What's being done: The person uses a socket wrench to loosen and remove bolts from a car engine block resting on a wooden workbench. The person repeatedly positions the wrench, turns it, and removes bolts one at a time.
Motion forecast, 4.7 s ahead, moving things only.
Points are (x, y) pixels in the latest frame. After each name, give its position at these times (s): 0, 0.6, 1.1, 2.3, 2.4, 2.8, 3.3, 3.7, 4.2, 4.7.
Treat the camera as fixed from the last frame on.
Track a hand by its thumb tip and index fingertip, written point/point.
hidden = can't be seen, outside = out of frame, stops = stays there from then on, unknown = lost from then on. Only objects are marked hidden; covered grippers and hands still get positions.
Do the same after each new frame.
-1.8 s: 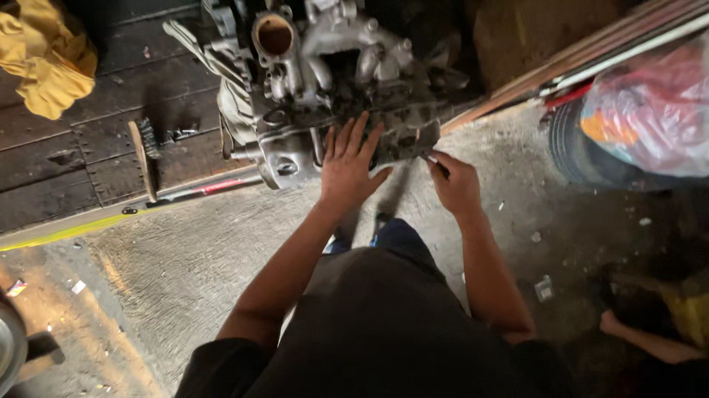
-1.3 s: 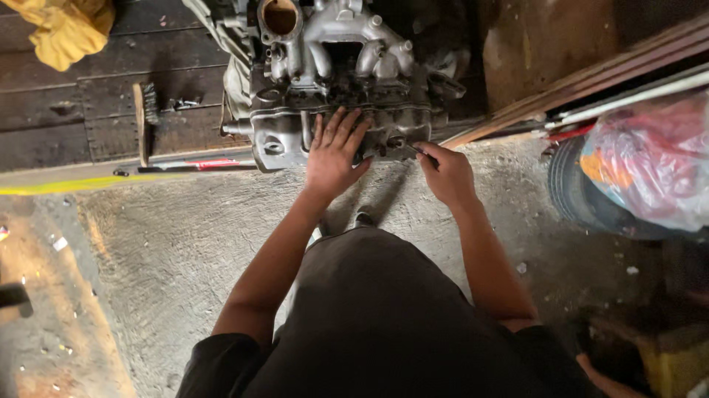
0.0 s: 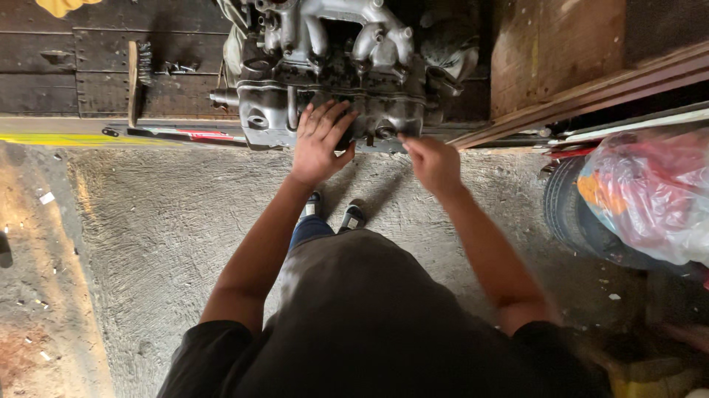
small silver wrench: (403, 140) (402, 144) (399, 147) (407, 134) (406, 132) (398, 125) (402, 137) (403, 135) (404, 136) (401, 142)
right hand: (401, 141)/(400, 138) (403, 144)/(406, 141) (401, 148)/(405, 147) (411, 138)/(416, 131) (411, 137)/(414, 131) (422, 128)/(406, 127) (403, 137)/(414, 139) (402, 137)/(412, 136) (401, 137)/(411, 137) (400, 143)/(410, 141)

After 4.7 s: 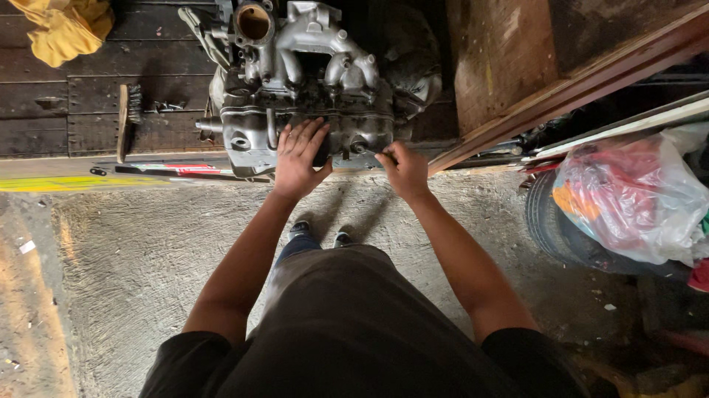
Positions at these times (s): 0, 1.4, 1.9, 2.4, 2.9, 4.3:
small silver wrench: (379, 155) (378, 149) (370, 137) (365, 155) (362, 171) (371, 163)
left hand: (330, 158)/(326, 125) (331, 159)/(324, 123) (328, 156)/(324, 119) (327, 156)/(321, 118) (318, 149)/(316, 117) (314, 138)/(308, 117)
right hand: (378, 155)/(387, 153) (380, 152)/(388, 146) (376, 143)/(378, 137) (363, 136)/(367, 138) (378, 191)/(380, 182) (370, 167)/(370, 167)

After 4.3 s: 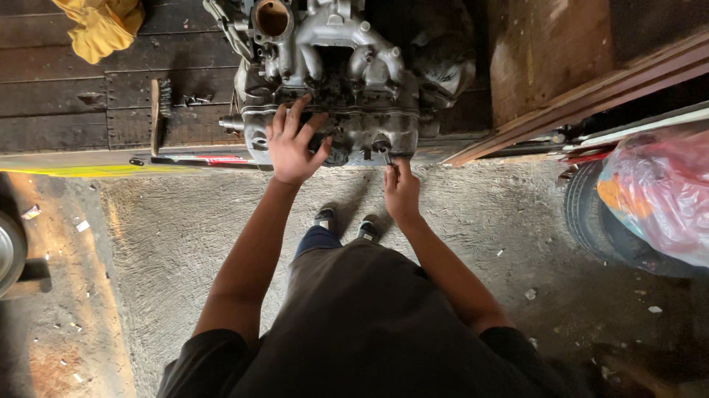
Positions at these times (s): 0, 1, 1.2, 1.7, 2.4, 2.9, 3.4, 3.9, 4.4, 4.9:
small silver wrench: (389, 161) (399, 161) (403, 155) (399, 161) (394, 169) (395, 169) (394, 169) (391, 170) (405, 165) (406, 148)
left hand: (328, 138)/(322, 116) (329, 138)/(319, 111) (331, 138)/(319, 111) (342, 141)/(319, 114) stops
right hand: (388, 167)/(388, 166) (398, 164)/(406, 164) (400, 157)/(409, 156) (401, 144)/(402, 145) (403, 190)/(396, 179) (396, 176)/(395, 174) (395, 175)/(395, 175) (391, 171)/(391, 168) (401, 168)/(404, 167) (407, 153)/(413, 150)

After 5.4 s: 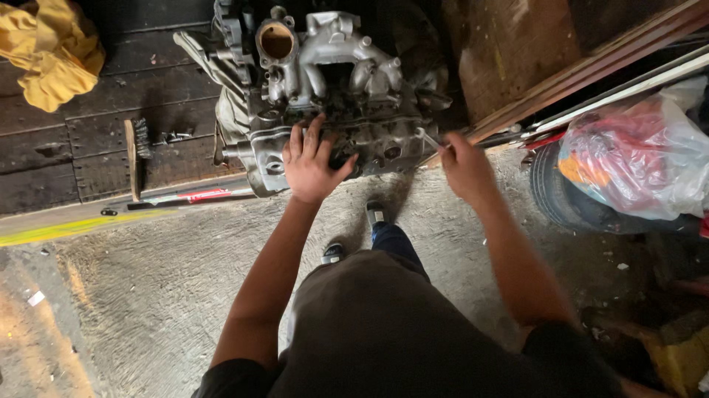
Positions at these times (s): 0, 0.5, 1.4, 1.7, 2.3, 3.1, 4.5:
small silver wrench: (434, 144) (398, 177) (381, 178) (392, 175) (419, 160) (433, 155) (390, 174)
right hand: (440, 150)/(442, 147) (403, 183)/(400, 178) (383, 179)/(382, 172) (393, 177)/(392, 172) (420, 159)/(427, 157) (431, 157)/(432, 154) (390, 181)/(391, 174)

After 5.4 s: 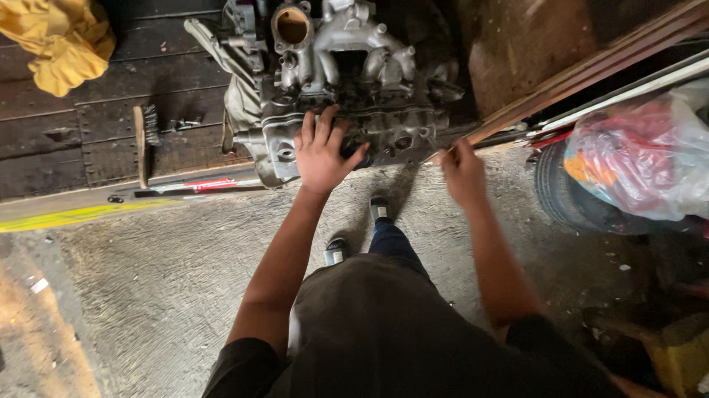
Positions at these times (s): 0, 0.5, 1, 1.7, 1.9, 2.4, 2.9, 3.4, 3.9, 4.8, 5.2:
small silver wrench: (439, 148) (404, 169) (389, 164) (425, 152) (425, 148) (415, 165) (395, 163) (391, 166) (398, 163) stops
right hand: (438, 153)/(441, 151) (407, 174)/(406, 175) (389, 169)/(386, 168) (424, 158)/(428, 156) (429, 149)/(433, 142) (420, 169)/(418, 165) (397, 170)/(395, 168) (396, 169)/(390, 165) (396, 171)/(395, 168) stops

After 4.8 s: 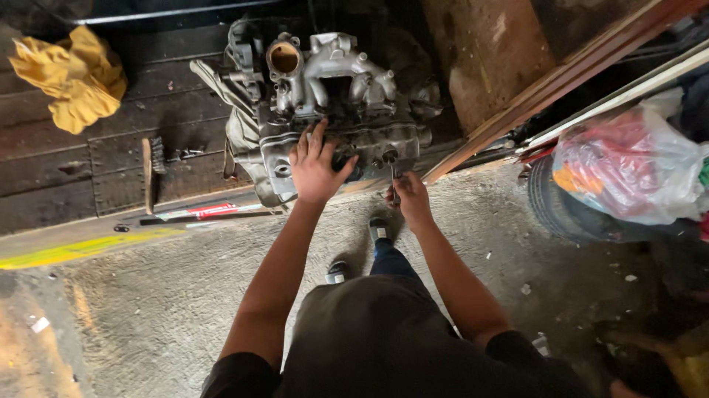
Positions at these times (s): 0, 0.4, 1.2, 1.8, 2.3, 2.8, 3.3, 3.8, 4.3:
small silver wrench: (393, 175) (392, 176) (405, 168) (423, 147) (394, 178) (393, 181) (402, 172) (409, 157) (400, 177)
left hand: (354, 156)/(335, 145) (353, 158)/(335, 143) (349, 159)/(331, 145) (351, 160)/(332, 143) (351, 161)/(329, 144) (353, 162)/(333, 145) (354, 160)/(334, 145) (356, 161)/(334, 145) (369, 178)/(354, 143)
right hand: (395, 180)/(395, 182) (394, 181)/(394, 182) (406, 172)/(405, 168) (427, 152)/(426, 145) (398, 188)/(397, 182) (395, 188)/(394, 182) (405, 178)/(404, 173) (421, 159)/(416, 155) (404, 183)/(404, 180)

